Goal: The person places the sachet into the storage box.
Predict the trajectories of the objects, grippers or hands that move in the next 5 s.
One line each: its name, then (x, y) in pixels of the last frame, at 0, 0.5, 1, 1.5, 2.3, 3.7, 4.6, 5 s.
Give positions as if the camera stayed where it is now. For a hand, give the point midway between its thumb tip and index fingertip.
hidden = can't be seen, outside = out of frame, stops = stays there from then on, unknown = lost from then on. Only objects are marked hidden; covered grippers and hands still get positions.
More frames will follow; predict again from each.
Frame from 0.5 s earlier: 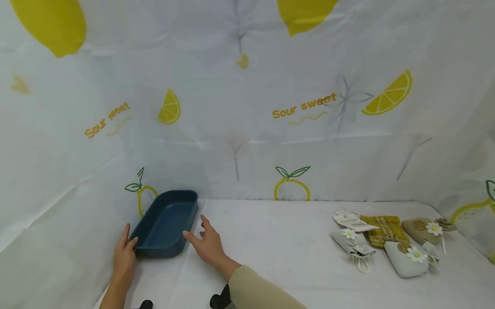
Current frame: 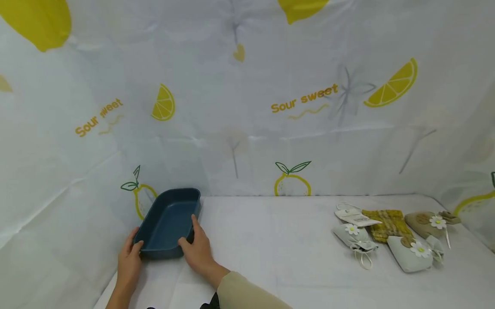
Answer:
dark blue storage box: (169, 223) (180, 224) (198, 224) (222, 226) (263, 225) (292, 233) stops
left hand: (141, 233) (153, 234) (173, 233) (197, 233) (240, 232) (269, 216) stops
right hand: (192, 227) (205, 229) (224, 232) (248, 233) (293, 236) (329, 242) (355, 227) (351, 228)

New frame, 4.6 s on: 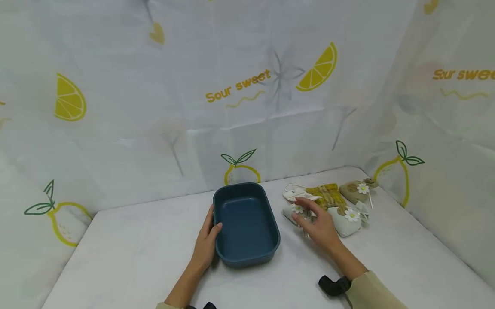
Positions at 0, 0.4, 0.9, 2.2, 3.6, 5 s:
pale green daisy sachet: (296, 215) (296, 214) (289, 221) (301, 213) (254, 206) (240, 216)
right hand: (300, 208) (297, 209) (291, 217) (312, 197) (248, 203) (240, 217)

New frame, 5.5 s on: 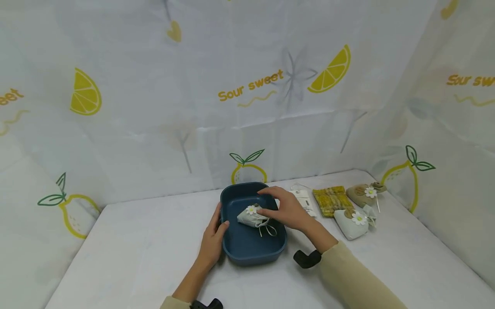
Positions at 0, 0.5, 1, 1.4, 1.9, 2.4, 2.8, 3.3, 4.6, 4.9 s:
flat white printed sachet: (304, 201) (304, 201) (304, 201) (297, 201) (299, 202) (301, 203) (295, 199) (281, 188) (251, 227) (253, 228)
right hand: (263, 204) (294, 193) (295, 200) (296, 202) (296, 203) (300, 198) (292, 194) (277, 183) (247, 229) (247, 230)

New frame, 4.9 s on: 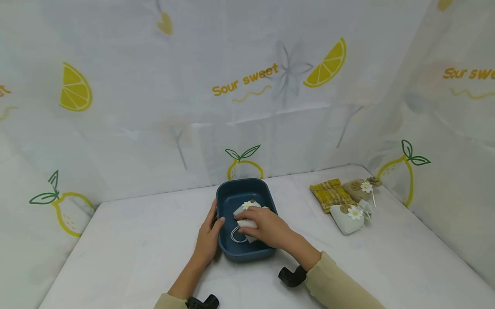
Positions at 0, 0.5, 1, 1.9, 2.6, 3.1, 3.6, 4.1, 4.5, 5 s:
flat white printed sachet: (247, 225) (255, 240) stops
pale green daisy sachet: (348, 218) (348, 218) (348, 218) (342, 216) (336, 214) (281, 212) (251, 225) (247, 231) (249, 237) (249, 237)
right hand: (243, 227) (261, 206) (315, 203) (339, 217) (333, 211) (278, 210) (246, 228) (243, 232) (251, 221) (308, 184)

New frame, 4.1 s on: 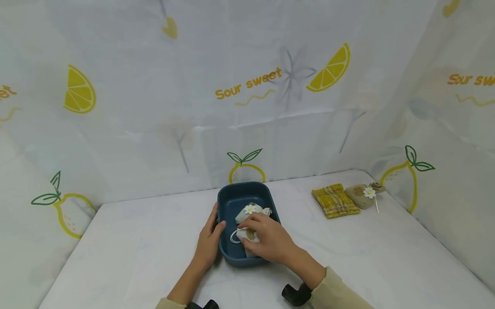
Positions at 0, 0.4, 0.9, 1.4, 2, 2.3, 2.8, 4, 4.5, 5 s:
yellow plaid sachet: (335, 201) (335, 201) (335, 201) (326, 197) (323, 202) (321, 202) (323, 204) (301, 203) (269, 199) (244, 215)
right hand: (244, 237) (253, 225) (311, 188) (329, 194) (326, 198) (325, 201) (326, 202) (301, 199) (268, 197) (240, 215)

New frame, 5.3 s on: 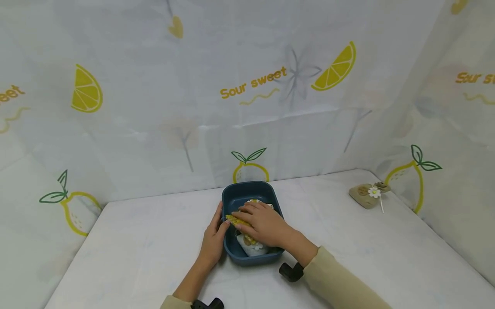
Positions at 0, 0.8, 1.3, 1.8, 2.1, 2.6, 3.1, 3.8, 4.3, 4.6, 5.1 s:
yellow plaid sachet: (241, 225) (253, 216) stops
brown burlap daisy sachet: (366, 195) (366, 195) (363, 193) (361, 192) (361, 193) (354, 195) (351, 200) (352, 194) (316, 191) (298, 195) (271, 214)
right hand: (239, 221) (289, 190) (347, 178) (364, 188) (365, 191) (359, 195) (352, 198) (350, 193) (314, 190) (294, 194) (265, 214)

